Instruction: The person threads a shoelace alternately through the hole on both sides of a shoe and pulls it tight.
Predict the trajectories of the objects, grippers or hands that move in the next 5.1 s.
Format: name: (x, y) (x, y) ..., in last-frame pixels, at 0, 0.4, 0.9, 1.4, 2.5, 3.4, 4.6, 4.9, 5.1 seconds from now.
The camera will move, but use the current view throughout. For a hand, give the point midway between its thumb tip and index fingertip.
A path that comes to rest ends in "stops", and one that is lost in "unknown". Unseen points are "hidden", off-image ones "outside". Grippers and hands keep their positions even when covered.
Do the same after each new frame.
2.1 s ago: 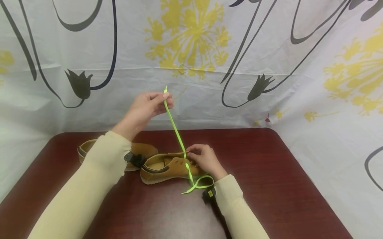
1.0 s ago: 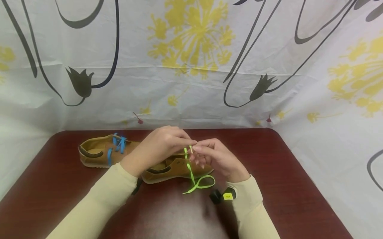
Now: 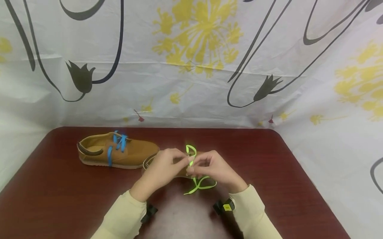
left hand: (195, 159) (195, 160) (184, 161) (184, 163) (185, 159) (156, 134) (151, 124) stops
right hand: (191, 170) (190, 168) (191, 162) (192, 167) (190, 164) (191, 164) (191, 161) (191, 165) (192, 166)

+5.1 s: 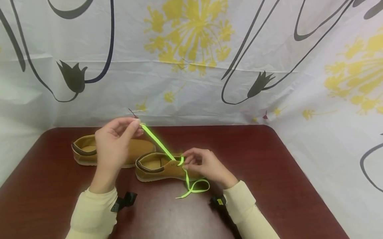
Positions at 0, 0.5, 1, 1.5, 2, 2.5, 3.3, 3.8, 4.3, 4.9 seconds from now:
left hand: (143, 122) (155, 132) (156, 140) (154, 146) (152, 148) (144, 156) (176, 148) (179, 158) (178, 153) (178, 152)
right hand: (187, 163) (186, 185) (185, 199) (175, 197) (181, 177) (192, 157) (188, 146) (186, 136) (181, 139) (180, 147)

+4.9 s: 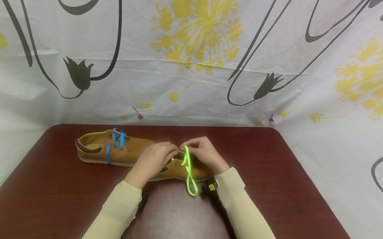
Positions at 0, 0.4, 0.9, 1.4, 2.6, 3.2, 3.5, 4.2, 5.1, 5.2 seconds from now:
neon green shoelace: (189, 166) (188, 166) (188, 166) (188, 165) (186, 160) (186, 158) (185, 158) (172, 158) stops
left hand: (182, 153) (182, 152) (185, 157) (187, 155) (171, 135) (156, 128) (148, 125) (151, 128) (148, 126) (147, 126)
right hand: (184, 148) (184, 149) (186, 151) (185, 151) (184, 150) (184, 150) (184, 151) (185, 157) (191, 163) (191, 163)

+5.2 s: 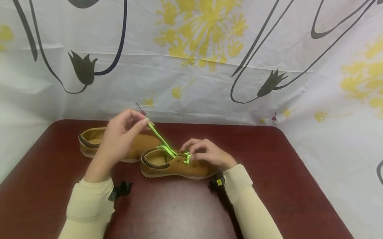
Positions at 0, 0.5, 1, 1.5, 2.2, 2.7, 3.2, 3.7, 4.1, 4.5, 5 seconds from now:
neon green shoelace: (174, 153) (174, 154) (178, 151) (178, 150) (175, 150) (175, 153) (168, 158) (157, 149) (184, 154) (186, 154) (187, 156)
left hand: (150, 121) (149, 121) (145, 118) (143, 119) (132, 131) (139, 144) (151, 156) (155, 152) (168, 152) (179, 165) (180, 166)
right hand: (193, 160) (192, 155) (194, 144) (194, 152) (193, 152) (193, 148) (161, 144) (164, 156) (198, 137) (185, 138) (183, 152)

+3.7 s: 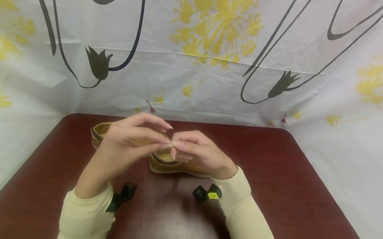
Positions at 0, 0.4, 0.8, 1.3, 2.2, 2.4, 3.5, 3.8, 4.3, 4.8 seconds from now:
neon green shoelace: (172, 145) (196, 151) (197, 152) (197, 154) (198, 158) (198, 158) (194, 152) (192, 153) (188, 155) (186, 159)
left hand: (171, 147) (179, 148) (188, 163) (190, 163) (190, 162) (191, 161) (189, 154) (181, 149) (168, 155) (155, 186)
right hand: (178, 151) (211, 135) (196, 136) (192, 150) (194, 157) (192, 157) (190, 138) (193, 136) (196, 149) (193, 151)

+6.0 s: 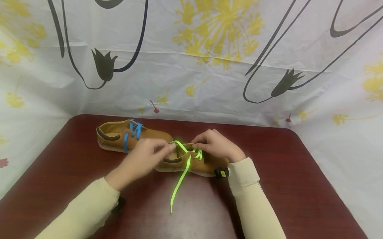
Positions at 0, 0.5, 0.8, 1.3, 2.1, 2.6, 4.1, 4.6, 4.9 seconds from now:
left hand: (176, 154) (178, 137) (183, 139) (182, 142) (185, 120) (191, 135) (190, 152) (192, 150) (191, 143)

